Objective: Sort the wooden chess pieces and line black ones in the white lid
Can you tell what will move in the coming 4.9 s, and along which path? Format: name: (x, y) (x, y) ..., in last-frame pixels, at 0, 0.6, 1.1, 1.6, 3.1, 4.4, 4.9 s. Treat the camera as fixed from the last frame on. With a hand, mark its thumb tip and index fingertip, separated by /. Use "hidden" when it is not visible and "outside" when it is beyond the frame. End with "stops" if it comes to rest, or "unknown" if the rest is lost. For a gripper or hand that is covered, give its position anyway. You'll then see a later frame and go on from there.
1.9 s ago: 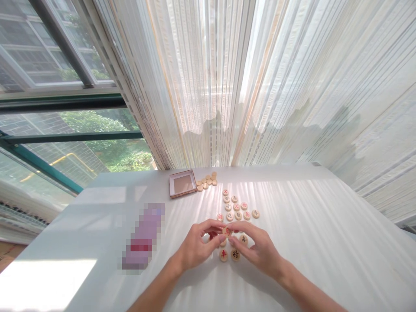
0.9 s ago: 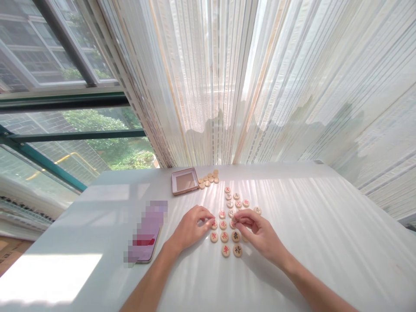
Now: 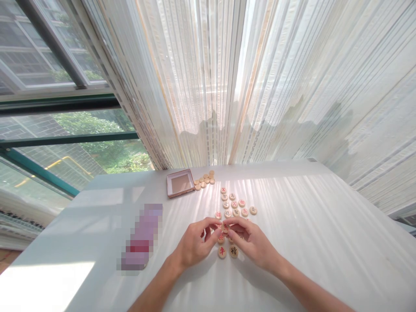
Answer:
round wooden chess piece with red character: (222, 227) (215, 218) (212, 216) (214, 218) (225, 234) (225, 230) (222, 233)
left hand: (219, 231)/(222, 226) (217, 221)/(216, 216) (215, 219)/(215, 212) (214, 217)/(216, 216) (226, 241)/(229, 230) (226, 237)/(226, 228) (225, 235)/(222, 232)
right hand: (229, 230)/(223, 226) (234, 229)/(227, 222) (239, 220)/(233, 218) (238, 225)/(231, 224) (228, 237)/(229, 234) (228, 234)/(225, 230) (227, 242)/(222, 236)

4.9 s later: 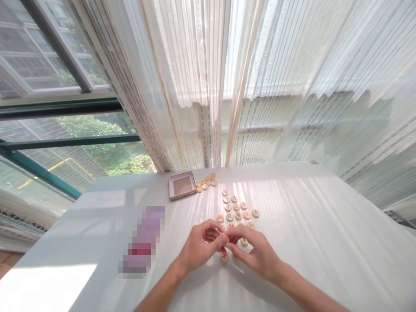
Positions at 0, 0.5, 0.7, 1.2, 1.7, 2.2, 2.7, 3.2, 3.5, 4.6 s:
round wooden chess piece with red character: (225, 236) (226, 232) (227, 232) (231, 235) (227, 234) (208, 215) (210, 218) stops
left hand: (228, 238)/(224, 235) (224, 231)/(227, 228) (226, 236)/(227, 227) (229, 242)/(232, 233) (224, 237)/(226, 229) (208, 218)/(209, 213) (207, 220)/(211, 217) (208, 221)/(215, 220) (207, 220)/(213, 218) (204, 217)/(211, 212)
right hand: (230, 245)/(225, 239) (233, 238)/(227, 230) (234, 237)/(228, 228) (232, 236)/(230, 236) (234, 232)/(229, 234) (240, 228)/(234, 227) (240, 227)/(235, 227) (240, 227)/(235, 227) (242, 225)/(237, 223) (267, 194)/(260, 193)

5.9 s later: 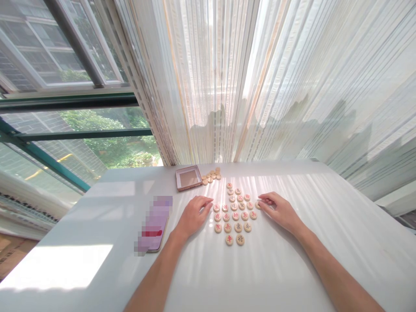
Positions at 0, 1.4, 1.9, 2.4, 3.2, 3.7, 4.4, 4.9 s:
round wooden chess piece with black character: (218, 170) (222, 168) (231, 173) (227, 210) (231, 214) (231, 216) (231, 215) (221, 209)
left hand: (210, 204)/(214, 202) (207, 202)/(211, 201) (211, 203)/(215, 202) (224, 216)/(228, 208) (227, 222)/(232, 215) (228, 222)/(232, 215) (228, 220)/(234, 210) (221, 205)/(222, 205)
right hand: (260, 202)/(260, 200) (222, 173)/(220, 169) (231, 176)/(228, 175) (235, 218)/(230, 214) (239, 221)/(233, 215) (238, 220)/(233, 215) (236, 220)/(233, 214) (241, 216)/(238, 209)

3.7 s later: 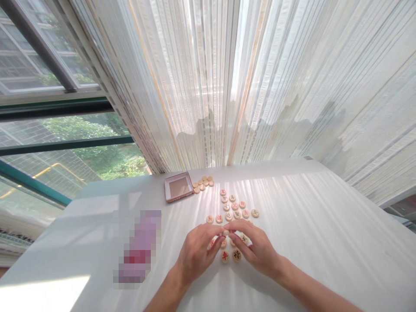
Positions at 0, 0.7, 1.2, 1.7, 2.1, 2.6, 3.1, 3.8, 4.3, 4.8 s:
round wooden chess piece with black character: (225, 231) (225, 230) (214, 223) (224, 227) (224, 228) (226, 231) (227, 235) (225, 231) (223, 231) (222, 236)
left hand: (221, 238)/(225, 232) (221, 237)/(228, 225) (213, 219)/(214, 218) (224, 234)/(225, 223) (224, 233)/(225, 222) (225, 239)/(228, 225) (229, 245)/(231, 235) (224, 237)/(225, 225) (222, 231)/(222, 227) (222, 230)/(221, 232)
right hand: (233, 236)/(226, 231) (231, 236)/(227, 229) (236, 231)/(232, 224) (231, 236)/(228, 233) (231, 234)/(226, 227) (229, 233)/(227, 231) (227, 234)/(231, 237) (231, 229)/(224, 226) (229, 234)/(224, 229) (229, 241)/(224, 236)

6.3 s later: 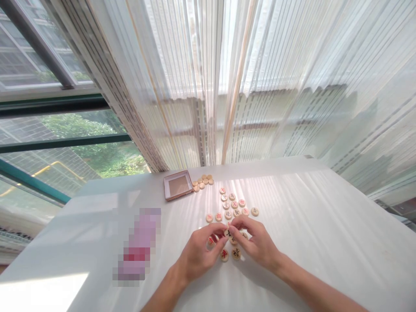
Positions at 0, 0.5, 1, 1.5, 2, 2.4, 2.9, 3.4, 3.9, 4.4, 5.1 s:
round wooden chess piece with black character: (228, 231) (224, 227) (221, 232) (222, 229) (225, 232) (226, 238) (212, 221) (203, 203) (213, 199) (216, 204) (217, 206)
left hand: (225, 239)/(229, 229) (224, 233)/(224, 223) (225, 234)/(222, 231) (219, 229)/(222, 225) (226, 240)/(226, 227) (230, 246)/(229, 234) (215, 225)/(211, 217) (207, 203)/(201, 200) (217, 198)/(217, 196) (219, 203)/(219, 202) (218, 202)/(219, 202)
right hand: (232, 228)/(231, 231) (231, 232)/(225, 224) (227, 239)/(224, 235) (229, 235)/(223, 227) (230, 233)/(227, 233) (227, 235)/(230, 236) (248, 208)/(245, 205) (264, 185)/(264, 187) (262, 186)/(261, 187) stops

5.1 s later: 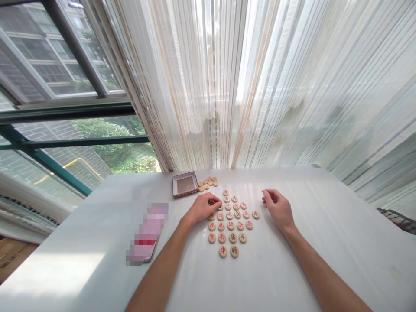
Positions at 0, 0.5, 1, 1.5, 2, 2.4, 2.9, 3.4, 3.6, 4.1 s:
round wooden chess piece: (214, 179) (214, 179) (219, 179) (223, 179) (239, 182) (228, 218) (219, 232) (221, 226) stops
left hand: (221, 204)/(222, 204) (208, 190)/(212, 188) (217, 184)/(218, 184) (228, 181)/(226, 176) (242, 185)/(244, 183) (232, 224)/(230, 213) (224, 242)/(219, 231) (218, 234)/(223, 224) (217, 235)/(225, 227) (217, 236)/(224, 230)
right hand: (263, 191)/(263, 194) (263, 191)/(262, 194) (263, 191)/(262, 194) (263, 191)/(262, 194) (264, 191)/(262, 193) (240, 224)/(232, 218) (226, 241)/(218, 237) (230, 233)/(222, 229) (230, 235)/(220, 230) (228, 236)/(221, 230)

